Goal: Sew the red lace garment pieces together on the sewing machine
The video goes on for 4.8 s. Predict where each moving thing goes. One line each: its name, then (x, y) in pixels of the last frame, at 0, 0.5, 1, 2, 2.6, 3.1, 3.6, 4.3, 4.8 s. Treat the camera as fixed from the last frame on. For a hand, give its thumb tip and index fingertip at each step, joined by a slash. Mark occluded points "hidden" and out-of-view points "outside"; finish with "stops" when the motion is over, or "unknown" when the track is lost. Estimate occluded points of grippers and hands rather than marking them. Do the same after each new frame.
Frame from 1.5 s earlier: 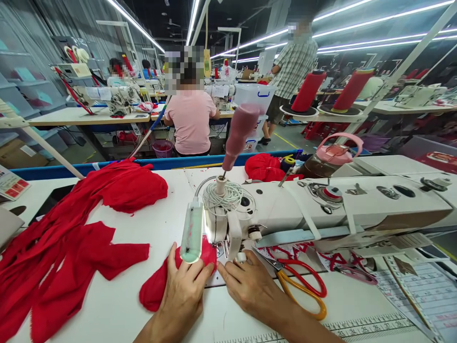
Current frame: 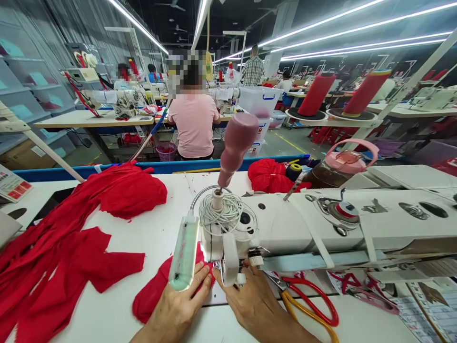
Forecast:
small red fabric cup piece: (157, 289) (158, 282) (158, 278) (186, 229) stops
long red fabric band piece: (54, 297) (54, 297) (54, 297) (40, 312) outside outside (171, 330) (182, 302) (202, 286)
left hand: (199, 286)/(214, 279) (197, 279)/(214, 271) (182, 289)/(199, 280) (62, 245)/(53, 238) outside outside/(3, 266) (71, 305)/(60, 316) outside/(209, 306) (194, 287)/(195, 281)
right hand: (237, 287)/(216, 268) (234, 281)/(217, 269) (230, 278)/(224, 274) unknown

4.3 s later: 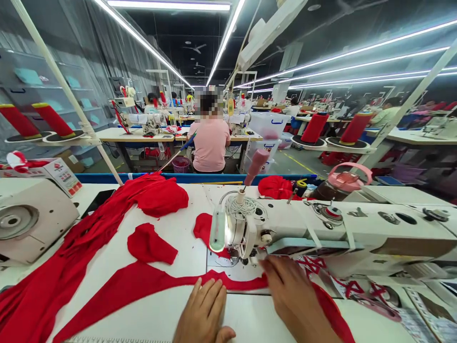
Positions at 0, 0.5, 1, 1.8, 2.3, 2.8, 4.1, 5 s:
long red fabric band piece: (207, 279) (221, 272) (226, 271) (186, 269) (175, 272) (174, 272) (187, 265) (190, 266)
left hand: (235, 329)/(228, 287) (215, 272)/(215, 269) (217, 264)/(219, 273) (216, 267)/(220, 272) (215, 275)/(220, 272) unknown
right hand: (279, 276)/(258, 264) (236, 285)/(232, 274) (234, 270)/(233, 269) (239, 275)/(230, 266) (230, 281)/(224, 267) (233, 282)/(224, 266) (241, 273)/(228, 260) (240, 271)/(230, 260)

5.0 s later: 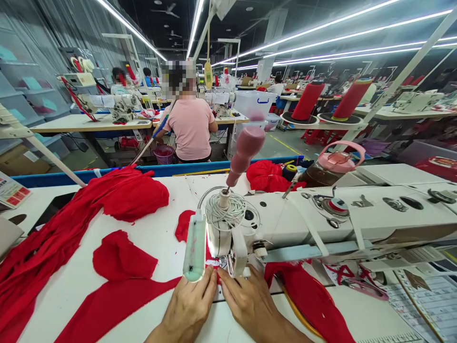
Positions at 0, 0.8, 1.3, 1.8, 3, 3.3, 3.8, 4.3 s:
small red fabric cup piece: (184, 227) (195, 243) (201, 253) hidden (166, 277) (163, 280) (162, 281) (158, 280)
long red fabric band piece: (168, 286) (203, 277) (203, 278) (131, 299) (130, 294) (128, 294) (129, 294) (130, 291)
right hand: (229, 278)/(217, 266) (225, 278)/(219, 277) (225, 279)/(219, 278) (222, 281)/(221, 283) (222, 283)/(216, 272) stops

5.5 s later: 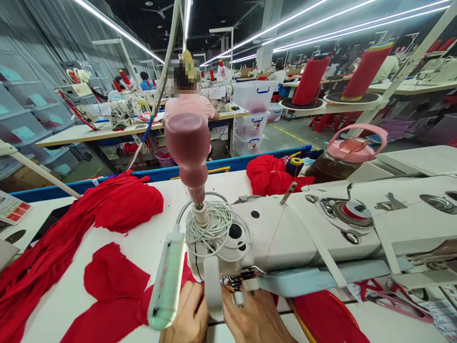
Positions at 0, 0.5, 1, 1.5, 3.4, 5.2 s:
small red fabric cup piece: (149, 300) (147, 300) (154, 300) (160, 303) (162, 267) hidden
long red fabric band piece: (114, 317) (113, 318) (112, 318) (107, 330) (220, 297) (225, 334)
left hand: (201, 297)/(211, 290) (200, 297)/(212, 291) (203, 303)/(216, 291) (199, 314)/(215, 295) (184, 298)/(203, 294) unknown

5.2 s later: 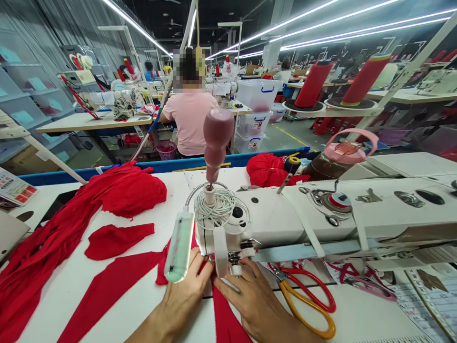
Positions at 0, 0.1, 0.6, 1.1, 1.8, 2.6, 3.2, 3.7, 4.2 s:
small red fabric cup piece: hidden (164, 262) (194, 251) (194, 242) hidden hidden hidden hidden hidden
long red fabric band piece: (221, 305) (221, 309) (219, 312) (215, 311) (211, 300) (209, 289) (209, 286) (207, 267) (203, 260)
right hand: (232, 302)/(212, 282) (230, 311)/(212, 293) (227, 310)/(213, 300) (237, 311)/(211, 291) (223, 311)/(212, 299) (235, 312)/(213, 304) (223, 301)/(225, 302) (234, 302)/(222, 308) (223, 302)/(217, 294)

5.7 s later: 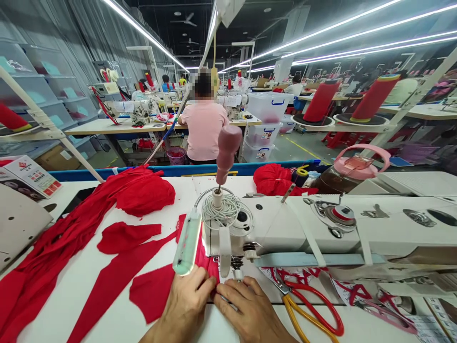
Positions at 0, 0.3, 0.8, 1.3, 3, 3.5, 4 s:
long red fabric band piece: (204, 262) (202, 257) (201, 254) (205, 258) (70, 317) (138, 308) (184, 302)
left hand: (203, 282)/(216, 283) (202, 274)/(216, 276) (203, 275)/(218, 273) (198, 288)/(217, 278) (78, 338)/(85, 320) unknown
right hand: (220, 313)/(213, 297) (230, 307)/(213, 286) (237, 307)/(213, 289) (240, 294)/(214, 272) (123, 321)/(86, 327) unknown

